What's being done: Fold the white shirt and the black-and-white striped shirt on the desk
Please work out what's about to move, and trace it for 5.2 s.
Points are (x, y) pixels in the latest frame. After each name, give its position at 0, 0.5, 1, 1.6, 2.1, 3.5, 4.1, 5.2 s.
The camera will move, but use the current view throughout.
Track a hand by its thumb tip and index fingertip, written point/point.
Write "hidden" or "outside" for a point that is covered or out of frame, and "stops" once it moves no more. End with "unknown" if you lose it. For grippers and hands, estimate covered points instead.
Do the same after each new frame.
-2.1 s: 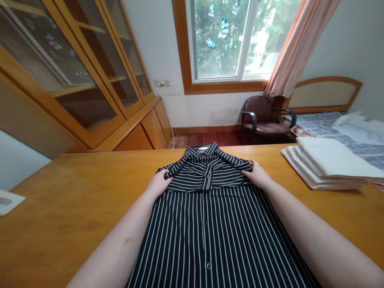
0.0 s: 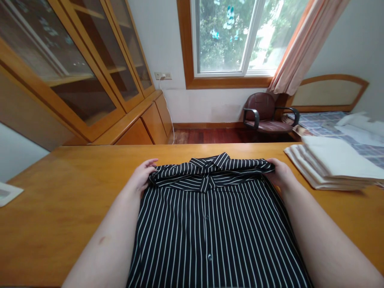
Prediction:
left hand: (157, 170)/(159, 161) (165, 172)/(164, 169) (172, 178)/(178, 173) (169, 195)/(173, 195) (179, 182)/(179, 174) (196, 174)/(188, 157) (196, 192)/(199, 185) (197, 202)/(207, 198)

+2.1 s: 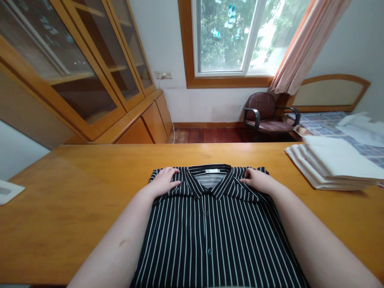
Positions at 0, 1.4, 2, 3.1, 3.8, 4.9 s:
left hand: (179, 181)/(179, 173) (196, 173)/(188, 157) (196, 192)/(200, 184) (197, 201)/(207, 197) (196, 183)/(200, 181) (156, 163)/(158, 156)
right hand: (241, 180)/(246, 179) (232, 172)/(227, 167) (241, 171)/(243, 181) (245, 178)/(246, 176) (255, 161)/(258, 166) (261, 164)/(259, 158)

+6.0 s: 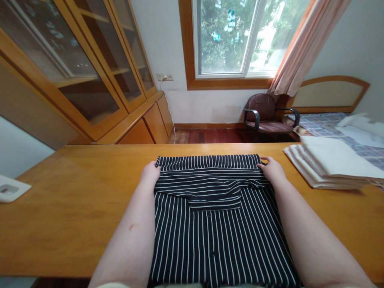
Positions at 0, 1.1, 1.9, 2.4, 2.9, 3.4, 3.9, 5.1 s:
left hand: (159, 167)/(158, 164) (192, 177)/(187, 162) (224, 207)/(233, 197) (227, 210)/(230, 200) (180, 174)/(176, 163) (160, 165)/(157, 164) (156, 167)/(157, 171) (178, 169)/(173, 161)
right hand: (258, 164)/(261, 159) (237, 172)/(238, 160) unknown

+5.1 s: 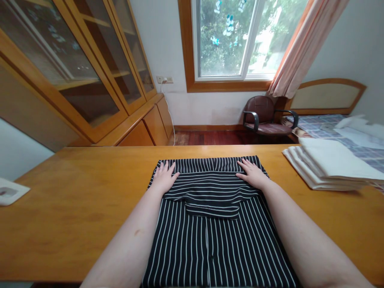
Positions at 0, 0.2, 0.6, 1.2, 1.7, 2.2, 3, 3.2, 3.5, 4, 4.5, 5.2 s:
black-and-white striped shirt: (214, 222) (214, 222) (214, 222) (214, 222) (214, 222) (213, 226) (214, 211) (216, 211) (218, 216) (212, 217) (213, 218) (216, 191)
left hand: (178, 171)/(173, 162) (170, 167)/(159, 161) (164, 165)/(157, 157) (170, 172)/(167, 169) (167, 168)/(167, 165) (181, 197)/(186, 184) (186, 173)/(187, 163) (186, 173)/(187, 163) (186, 173)/(185, 164) (162, 166)/(165, 163) (169, 206)/(172, 191) (175, 182)/(177, 171)
right hand: (237, 173)/(238, 162) (244, 164)/(247, 157) (250, 161)/(257, 155) (247, 164)/(249, 161) (253, 161)/(252, 160) (238, 190)/(237, 184) (238, 160)/(236, 160) (248, 158)/(246, 158) (254, 188)/(252, 189) (251, 185)/(249, 186) (251, 184)/(249, 183) (256, 178)/(251, 176)

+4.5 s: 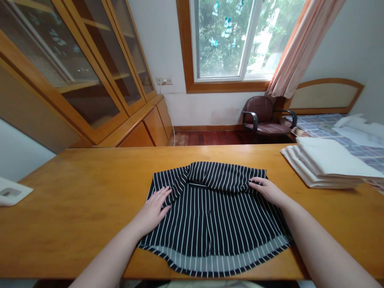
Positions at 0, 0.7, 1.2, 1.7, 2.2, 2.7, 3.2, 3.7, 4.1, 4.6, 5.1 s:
black-and-white striped shirt: (212, 216) (215, 190) (220, 202) (214, 203) (215, 204) (206, 191) (204, 195) (208, 191) (210, 182) stops
left hand: (169, 205)/(172, 190) (176, 182)/(177, 171) (175, 182)/(177, 172) (155, 175)/(159, 171) (173, 196)/(183, 189) (217, 231)/(223, 210) (218, 231)/(221, 214) (216, 211)/(216, 209) (214, 200)/(215, 197) (209, 197)/(216, 189) (210, 200)/(217, 198)
right hand: (249, 183)/(248, 182) (254, 177)/(249, 175) (267, 203)/(263, 198) (266, 201)/(258, 198) (263, 207)/(254, 190) (211, 189)/(208, 184) (215, 202)/(211, 199) (213, 205)/(214, 187) (228, 187)/(227, 180) (263, 180)/(270, 187) (263, 174)/(266, 174)

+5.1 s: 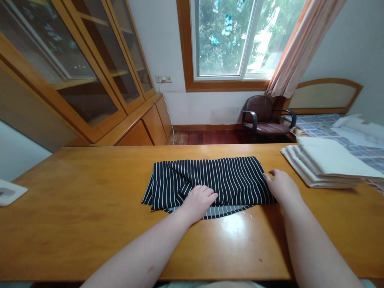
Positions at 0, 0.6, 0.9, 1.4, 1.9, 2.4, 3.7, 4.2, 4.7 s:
black-and-white striped shirt: (211, 182) (210, 187) (210, 186) (210, 186) (206, 183) (207, 189) (207, 195) stops
left hand: (210, 199)/(217, 198) (165, 192)/(154, 201) (154, 191)/(151, 193) (159, 189)/(156, 184) (208, 226)/(205, 205) (213, 229)/(210, 214) (171, 205)/(165, 214) (176, 214)/(174, 191) (170, 211)/(165, 188)
right hand: (263, 174)/(266, 173) (232, 188)/(234, 174) (232, 188)/(234, 175) (231, 194)/(231, 175) (212, 203)/(208, 189) (215, 207)/(210, 201) (215, 205)/(216, 196) (217, 225)/(214, 187) (228, 220)/(224, 185)

